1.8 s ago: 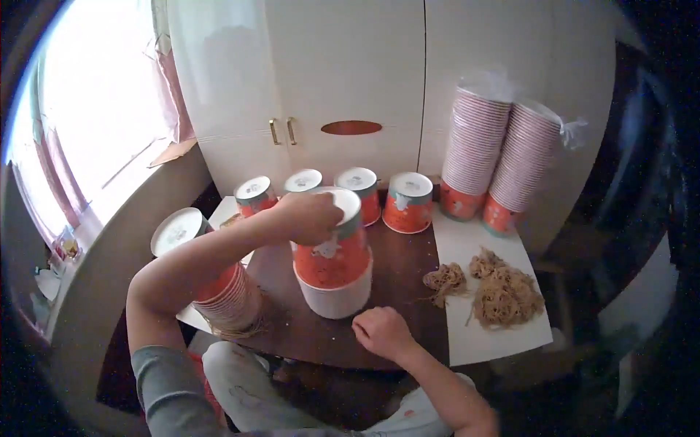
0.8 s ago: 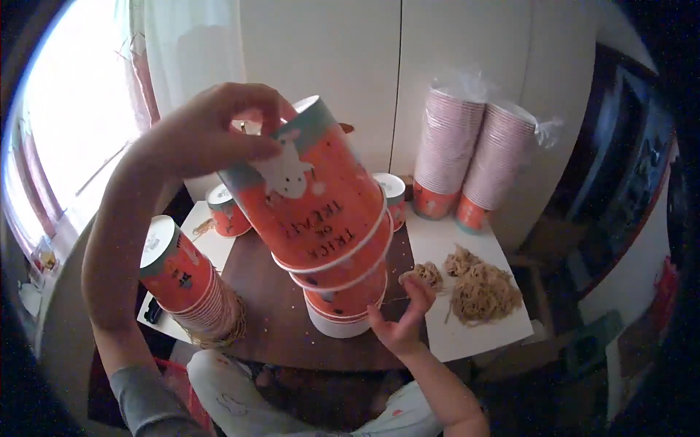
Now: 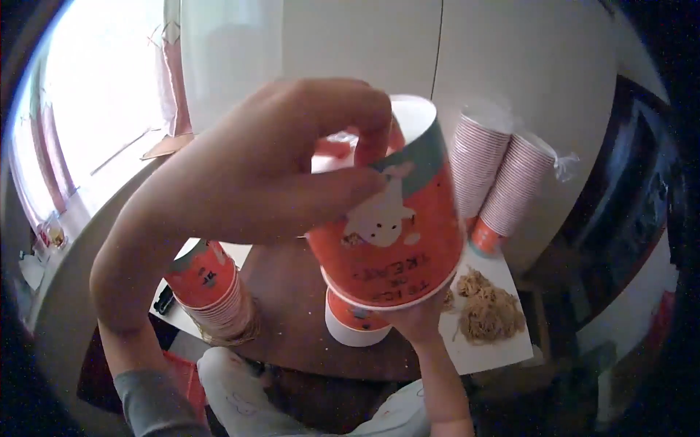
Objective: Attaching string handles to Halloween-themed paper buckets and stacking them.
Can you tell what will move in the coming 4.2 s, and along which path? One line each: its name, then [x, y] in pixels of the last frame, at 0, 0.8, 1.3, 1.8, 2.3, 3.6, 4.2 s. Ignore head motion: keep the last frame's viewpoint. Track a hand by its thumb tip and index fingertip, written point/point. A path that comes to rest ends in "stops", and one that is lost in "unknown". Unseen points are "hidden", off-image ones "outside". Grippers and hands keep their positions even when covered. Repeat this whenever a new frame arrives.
orange Halloween paper bucket: [385, 213] [275, 238] [261, 236] [253, 235] stops
orange Halloween paper bucket: hidden [380, 208] [316, 245] stops
orange Halloween paper bucket: [355, 315] [355, 315] [355, 315] [355, 315] [340, 274] [344, 254] [259, 166]
left hand: [362, 188]/[350, 166] [290, 229]/[289, 229] [271, 239]/[271, 237] [296, 246]/[287, 232] [342, 325]/[325, 278] [349, 284]/[354, 266] [270, 157]/[266, 149]
right hand: [352, 310]/[421, 241] [405, 207]/[426, 199] [332, 259]/[338, 226] [380, 216]/[372, 207] [375, 305]/[348, 240] [374, 245]/[378, 218] [371, 314]/[371, 250]

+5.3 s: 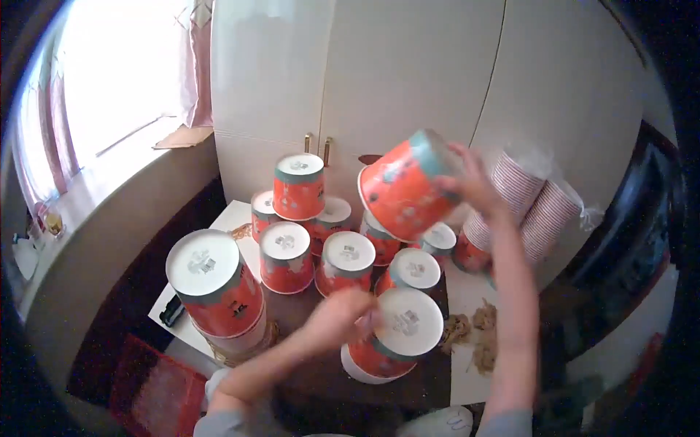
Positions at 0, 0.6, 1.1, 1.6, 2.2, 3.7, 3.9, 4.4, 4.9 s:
orange Halloween paper bucket: [410, 186] [354, 192] [360, 191] stops
orange Halloween paper bucket: [396, 331] [400, 331] [406, 306] [436, 199] [423, 204] stops
orange Halloween paper bucket: hidden hidden hidden [386, 333] [385, 330] [317, 222] stops
orange Halloween paper bucket: hidden hidden hidden hidden hidden [395, 338] [414, 322] [398, 234] [392, 235]
left hand: [369, 303]/[365, 290] [384, 360]/[396, 350] [382, 336]/[393, 321] [430, 195]/[430, 188] [432, 233]/[434, 218] [324, 216]/[321, 209] [324, 231]/[321, 217] [380, 360]/[384, 339] [381, 354]/[387, 344]
right hand: [457, 190]/[467, 148] [350, 191]/[371, 165] [482, 273]/[478, 243] [392, 368]/[433, 316] [378, 362]/[422, 325] [381, 368]/[432, 319] [399, 361]/[455, 312] [402, 239]/[437, 217] [441, 267]/[461, 241]

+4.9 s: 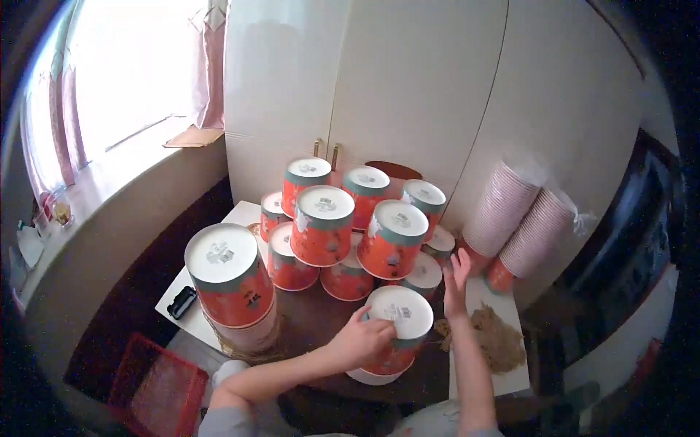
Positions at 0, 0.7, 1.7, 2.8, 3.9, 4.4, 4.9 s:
orange Halloween paper bucket: [394, 328] [421, 304] [342, 155] stops
orange Halloween paper bucket: hidden [391, 363] [412, 337] [405, 163] [453, 177] stops
orange Halloween paper bucket: hidden hidden hidden [395, 341] [418, 320] [458, 296] [467, 260]
orange Halloween paper bucket: hidden hidden hidden hidden [398, 375] [441, 348] [477, 319]
left hand: [387, 347]/[394, 337] [393, 328]/[402, 312] [346, 137]/[347, 134] [391, 370]/[399, 360] [399, 338]/[396, 331] [440, 347]/[445, 339] [422, 256]/[416, 249]
right hand: [443, 269]/[462, 246] [399, 383]/[425, 332] [391, 378]/[433, 327] [410, 179]/[447, 163] [404, 380]/[452, 328] [466, 345]/[467, 322] [498, 334]/[497, 316]

